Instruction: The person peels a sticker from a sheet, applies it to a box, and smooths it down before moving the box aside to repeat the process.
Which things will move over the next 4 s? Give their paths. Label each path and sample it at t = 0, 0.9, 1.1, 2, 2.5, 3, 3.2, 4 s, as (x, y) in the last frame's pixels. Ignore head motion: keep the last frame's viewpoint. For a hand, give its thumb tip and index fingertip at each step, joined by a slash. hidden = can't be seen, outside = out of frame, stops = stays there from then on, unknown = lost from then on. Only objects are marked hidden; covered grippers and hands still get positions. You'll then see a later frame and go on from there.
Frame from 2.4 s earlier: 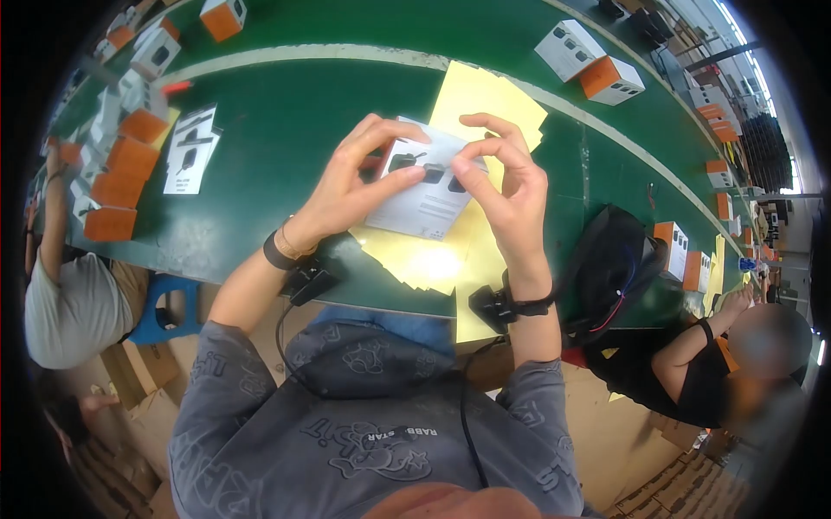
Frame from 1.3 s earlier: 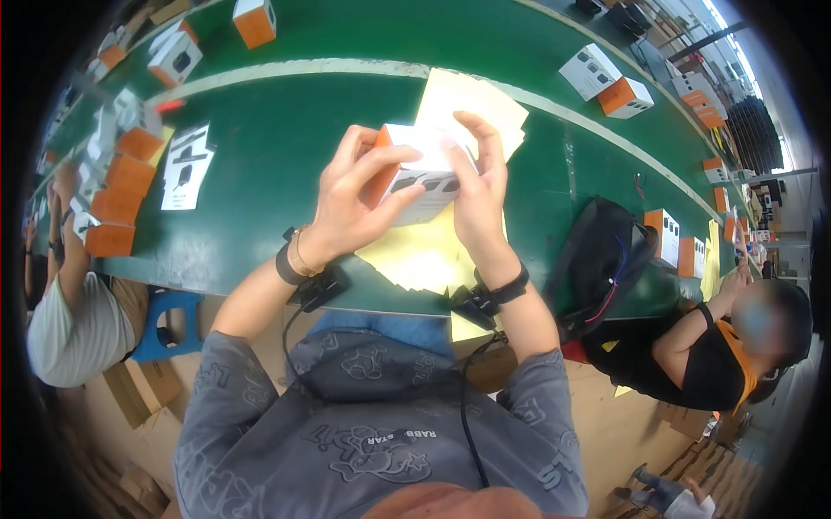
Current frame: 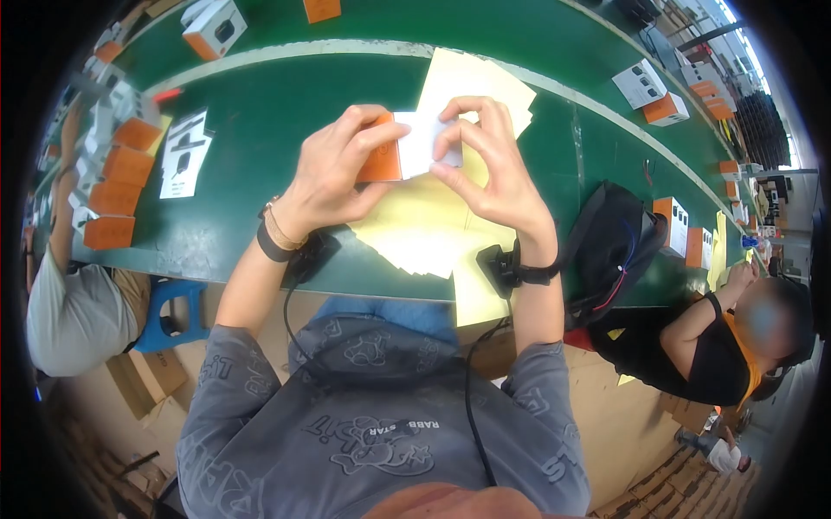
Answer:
white and orange product box: (409, 145) (393, 139) (396, 140) (520, 159) (578, 43) (570, 24) stops
left hand: (386, 171)/(405, 124) (401, 163)/(379, 95) (407, 163)/(384, 102) (465, 117)/(439, 66) (550, 38)/(527, 36) (422, 204)/(434, 132) (416, 201)/(421, 114) (416, 200)/(414, 106)
right hand: (436, 170)/(447, 155) (407, 153)/(420, 106) (422, 146)/(429, 111) (488, 104)/(497, 87) (549, 110)/(574, 100) (487, 117)/(483, 107) (458, 132)/(453, 125) (434, 155)/(429, 146)

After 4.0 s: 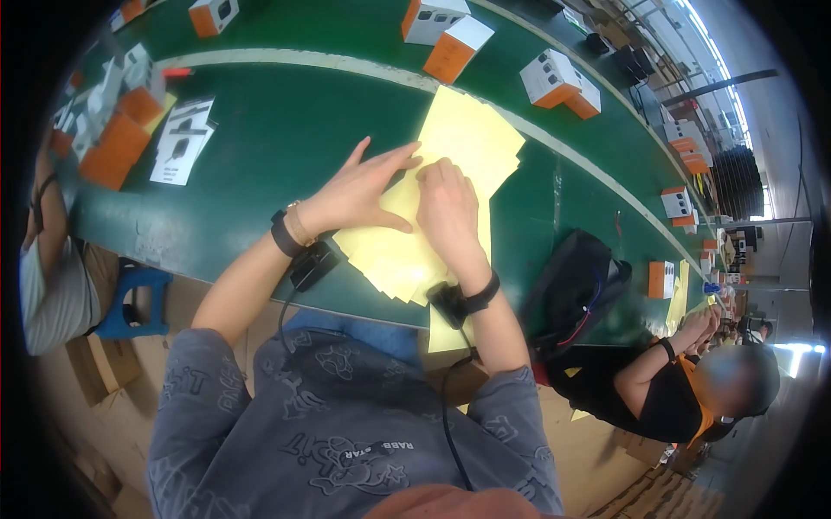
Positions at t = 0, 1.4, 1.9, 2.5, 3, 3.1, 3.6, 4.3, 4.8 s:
white and orange product box: (214, 13) (214, 13) (214, 13) (214, 13) (214, 13) (214, 13) (379, 8) (419, 136) (387, 133)
left hand: (405, 230)/(419, 140) (396, 205)/(412, 161) (393, 200)/(415, 152) (403, 202)/(413, 149) (340, 71)/(324, 42) (346, 41)/(320, 8) (388, 15)/(349, 0) (409, 144)/(392, 127) (393, 136)/(389, 98)
right hand: (427, 190)/(424, 181) (414, 190)/(423, 182) (422, 170)/(427, 166) (453, 153)/(497, 135) (457, 153)/(462, 149) (451, 156)/(459, 147) (435, 161)/(507, 125) (415, 176)/(479, 129) (424, 166)/(476, 121)

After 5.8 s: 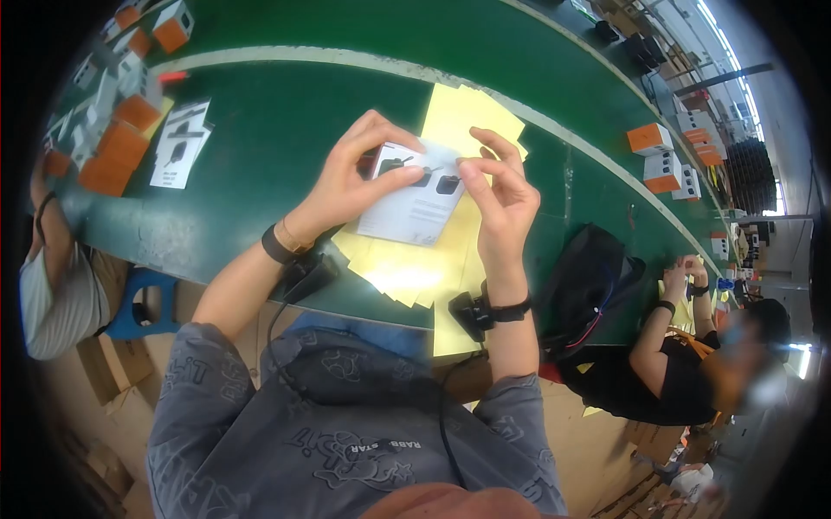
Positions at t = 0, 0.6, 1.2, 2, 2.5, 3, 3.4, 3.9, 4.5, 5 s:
white and orange product box: (412, 192) (394, 190) (392, 185) (409, 196) (430, 217) (446, 204) (453, 212) (444, 214) (445, 216) (454, 207)
small clear seal sticker: (444, 161) (428, 162) (424, 161) (428, 167) (438, 174) hidden hidden hidden hidden hidden
left hand: (415, 174)/(417, 153) (415, 184)/(417, 151) (415, 185)/(419, 147) (419, 192)/(423, 152) (432, 211)/(429, 168) (436, 226)/(436, 181) (443, 223)/(432, 162) (435, 211)/(427, 164) (432, 203)/(427, 157) (438, 219)/(429, 171)
right hand: (459, 170)/(458, 163) (439, 171)/(442, 164) (434, 172)/(435, 163) (426, 173)/(446, 156) (434, 192)/(447, 182) (462, 177)/(470, 149) (456, 183)/(461, 149) (437, 187)/(451, 161) (473, 180)/(454, 159) (456, 197)/(465, 156)

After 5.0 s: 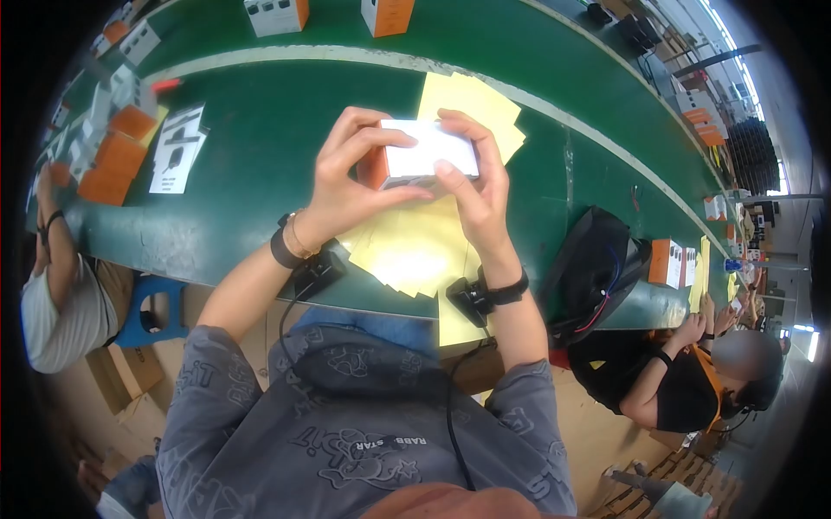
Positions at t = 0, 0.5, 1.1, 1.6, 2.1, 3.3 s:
white and orange product box: (419, 156) (425, 157) (440, 149) (407, 123) (312, 4) (363, 5)
left hand: (423, 194)/(407, 142) (422, 197)/(408, 145) (419, 172)/(402, 103) (357, 113)/(375, 117) (319, 39)/(296, 32) (394, 188)/(398, 135)
right hand: (437, 166)/(445, 125) (445, 173)/(457, 116) (435, 151)/(463, 113) (489, 129)/(493, 114) (474, 133)/(474, 117) (433, 155)/(445, 130)

